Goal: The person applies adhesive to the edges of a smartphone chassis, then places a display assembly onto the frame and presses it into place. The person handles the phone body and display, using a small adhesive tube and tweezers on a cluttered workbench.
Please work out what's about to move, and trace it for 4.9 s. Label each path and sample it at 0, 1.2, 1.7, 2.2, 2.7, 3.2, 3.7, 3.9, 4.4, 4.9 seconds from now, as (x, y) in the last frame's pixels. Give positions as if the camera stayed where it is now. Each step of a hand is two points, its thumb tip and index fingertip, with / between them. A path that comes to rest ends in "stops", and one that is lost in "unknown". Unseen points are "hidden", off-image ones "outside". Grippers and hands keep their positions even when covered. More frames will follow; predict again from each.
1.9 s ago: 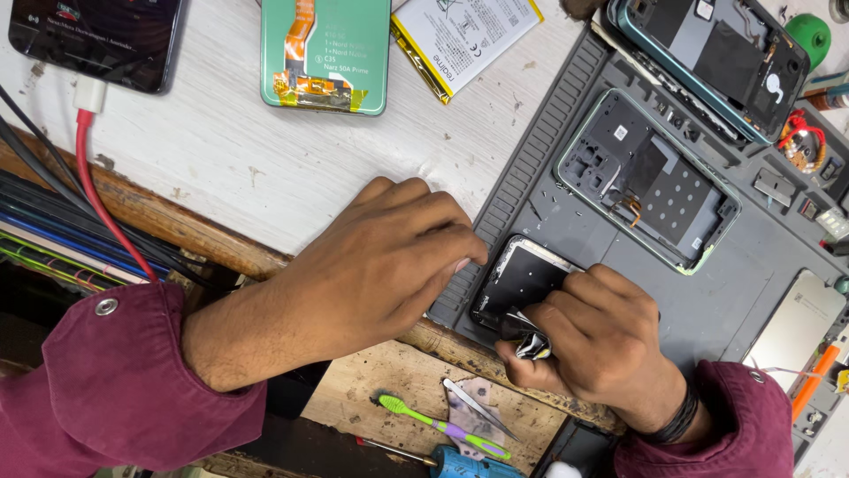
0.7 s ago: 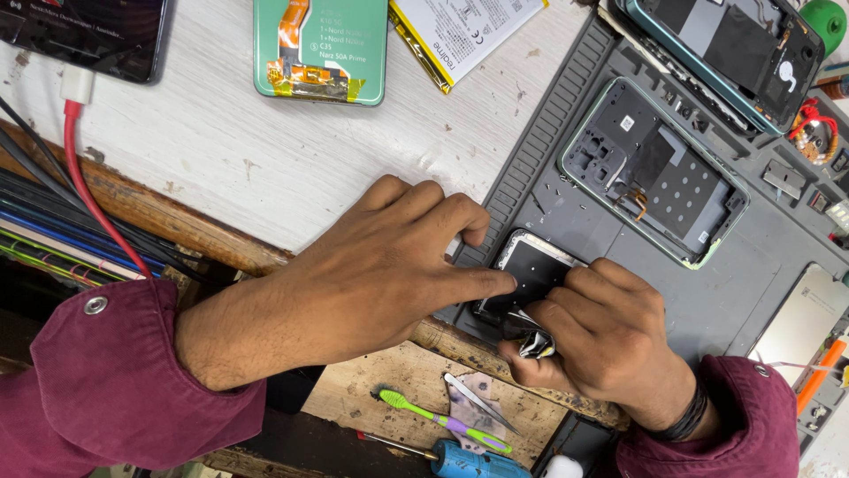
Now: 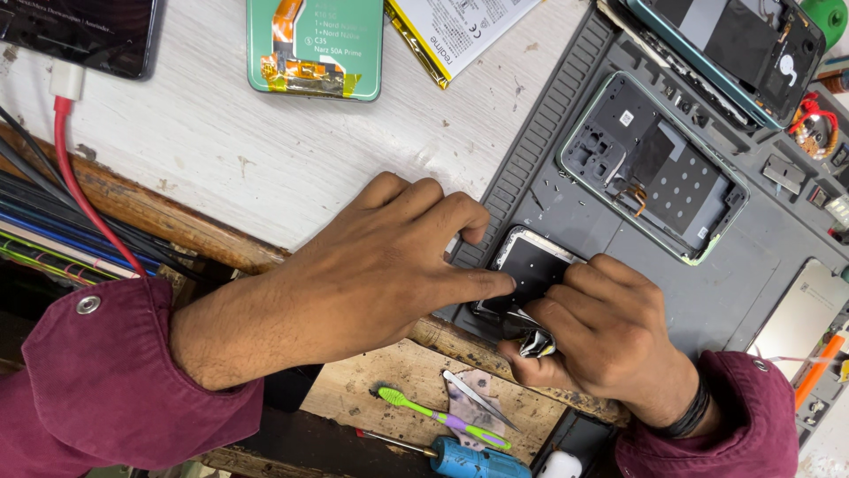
crumpled adhesive tube with black nozzle: (536, 341) (533, 342) (534, 342) (541, 348) (552, 353) (545, 351) (548, 353) (552, 353) (560, 359) (571, 367)
left hand: (430, 285)/(503, 288) (430, 285)/(496, 288) (436, 283)/(492, 285) (432, 290)/(492, 285) (418, 313)/(500, 281) (416, 311)/(499, 283) (422, 305)/(500, 284) (415, 308)/(500, 282) (422, 291)/(504, 279) (421, 279)/(508, 275)
right hand: (501, 339)/(537, 314) (502, 344)/(538, 317) (506, 342)/(542, 321) (511, 346)/(547, 325) (523, 355)/(558, 327) (519, 345)/(557, 327) (523, 346)/(559, 330) (523, 349)/(563, 332) (532, 359)/(572, 337) (544, 361)/(589, 353)

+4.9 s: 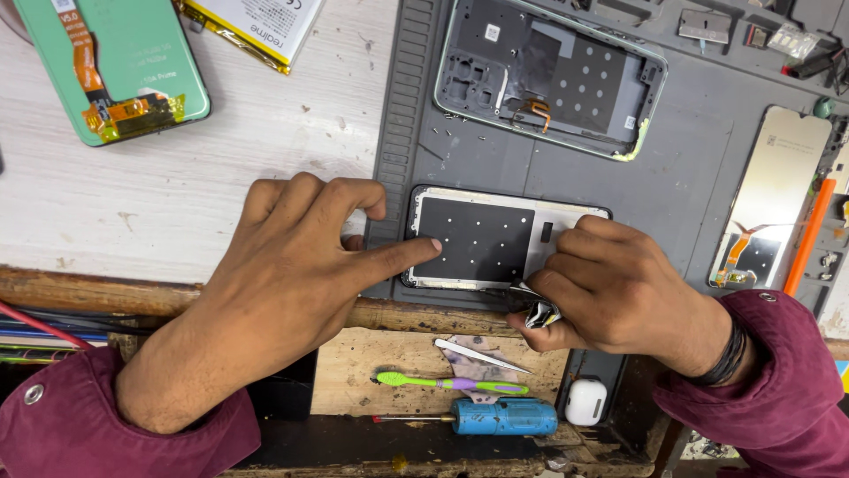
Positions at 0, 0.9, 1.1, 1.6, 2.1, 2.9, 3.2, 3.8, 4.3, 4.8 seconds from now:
crumpled adhesive tube with black nozzle: (541, 311) (576, 309) (591, 310) (619, 309) (643, 305) (666, 188) (481, 211) (464, 210) stops
left hand: (358, 279)/(431, 247) (352, 253)/(423, 239) (350, 254)/(420, 238) (346, 259)/(407, 244) (344, 258)/(404, 251) (366, 275)/(434, 250) (366, 292)/(410, 259) (372, 279)/(408, 255) stops
right hand: (514, 315)/(555, 292) (552, 327)/(587, 291) (564, 330)/(600, 291) (602, 333)/(627, 291) (635, 346)/(670, 298) (611, 231)/(680, 213) (468, 241)/(491, 195) (443, 229)/(462, 189) (442, 227)/(467, 191) (440, 222)/(474, 192)

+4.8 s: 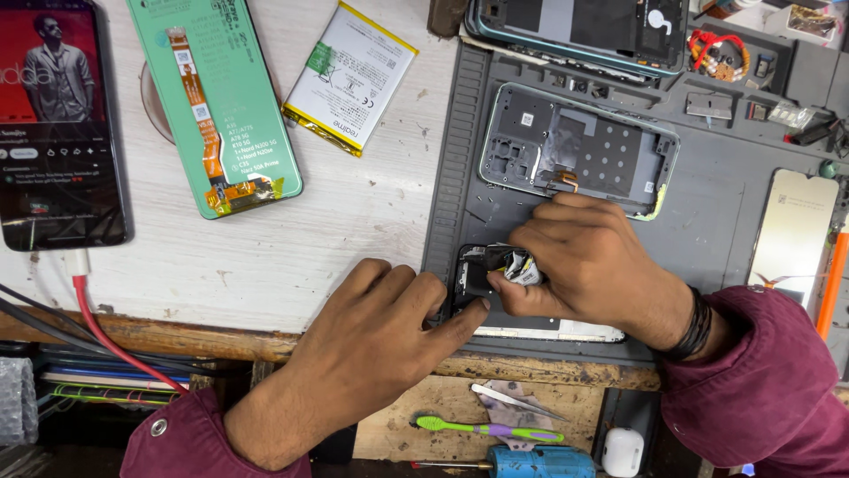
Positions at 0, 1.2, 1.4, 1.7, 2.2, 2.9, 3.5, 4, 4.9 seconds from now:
crumpled adhesive tube with black nozzle: (519, 267) (518, 268) (519, 265) (518, 270) (518, 268) (522, 273) (547, 260) (543, 273) (545, 272)
right hand: (497, 280)/(526, 253) (495, 281)/(528, 259) (494, 276)/(530, 258) (493, 279)/(527, 260) (491, 277)/(533, 262) (501, 281)/(543, 272) (523, 268)/(564, 262) (521, 276)/(560, 266) (521, 277)/(562, 267)

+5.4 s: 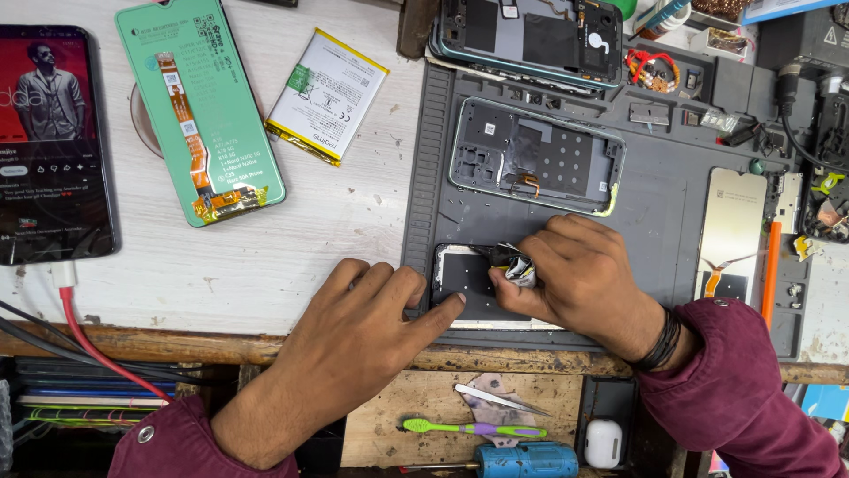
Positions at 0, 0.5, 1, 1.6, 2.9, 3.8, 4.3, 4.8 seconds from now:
crumpled adhesive tube with black nozzle: (517, 268) (518, 269) (529, 272) (556, 280) (637, 298) (633, 311) outside (673, 302)
left hand: (419, 328)/(453, 298) (420, 329)/(455, 299) (420, 327)/(454, 297) (428, 333)/(450, 306) (424, 332)/(457, 301) (439, 321)/(464, 299) (441, 317)/(463, 297) (436, 323)/(467, 296)
right hand: (495, 272)/(531, 260) (497, 275)/(529, 261) (509, 279)/(543, 266) (534, 286)/(570, 274) (615, 303)/(653, 301) (610, 301)/(651, 330) outside (658, 311)/(694, 286)

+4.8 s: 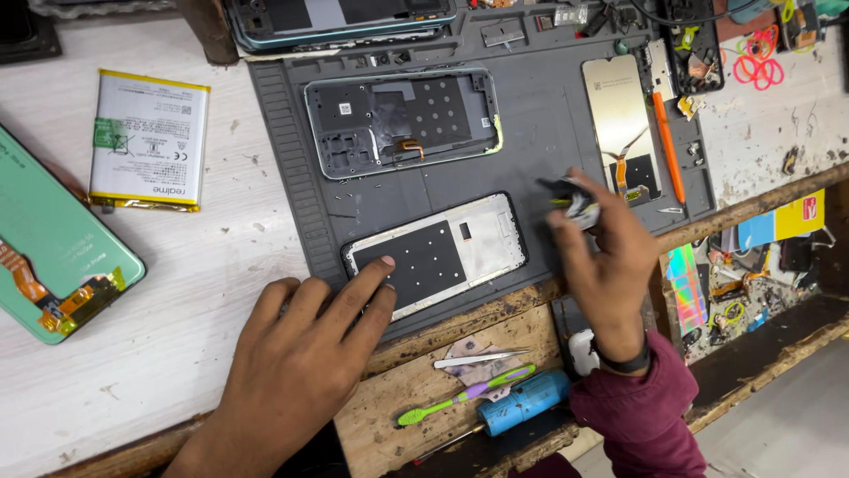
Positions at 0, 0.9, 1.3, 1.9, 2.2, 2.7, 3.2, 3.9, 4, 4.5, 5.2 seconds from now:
crumpled adhesive tube with black nozzle: (574, 203) (550, 219) (549, 226) (548, 232) (550, 235) (576, 239) (564, 237) (557, 240) (558, 241) (555, 239) (557, 249)
right hand: (564, 217)/(587, 181) (537, 224)/(558, 190) (535, 233)/(558, 198) (535, 239)/(559, 204) (537, 239)/(561, 206) (560, 235)/(579, 212) (547, 236)/(567, 209) (544, 239)/(566, 211) (545, 241)/(566, 213) (544, 240)/(564, 214) (542, 248)/(565, 222)

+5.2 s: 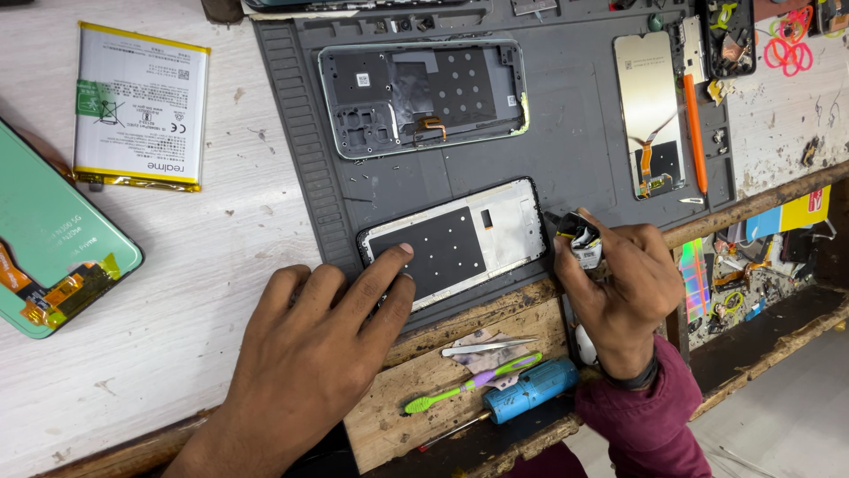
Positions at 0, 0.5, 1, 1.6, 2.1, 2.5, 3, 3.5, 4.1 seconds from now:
crumpled adhesive tube with black nozzle: (581, 240) (582, 251) (583, 256) (585, 263) (591, 274) (552, 366) (500, 365) stops
right hand: (561, 237)/(589, 211) (563, 248)/(590, 220) (564, 254)/(590, 226) (568, 262)/(592, 236) (574, 269)/(597, 253) (555, 377)/(557, 351) (566, 196)/(556, 173) (556, 201)/(544, 176) (583, 246)/(556, 217)

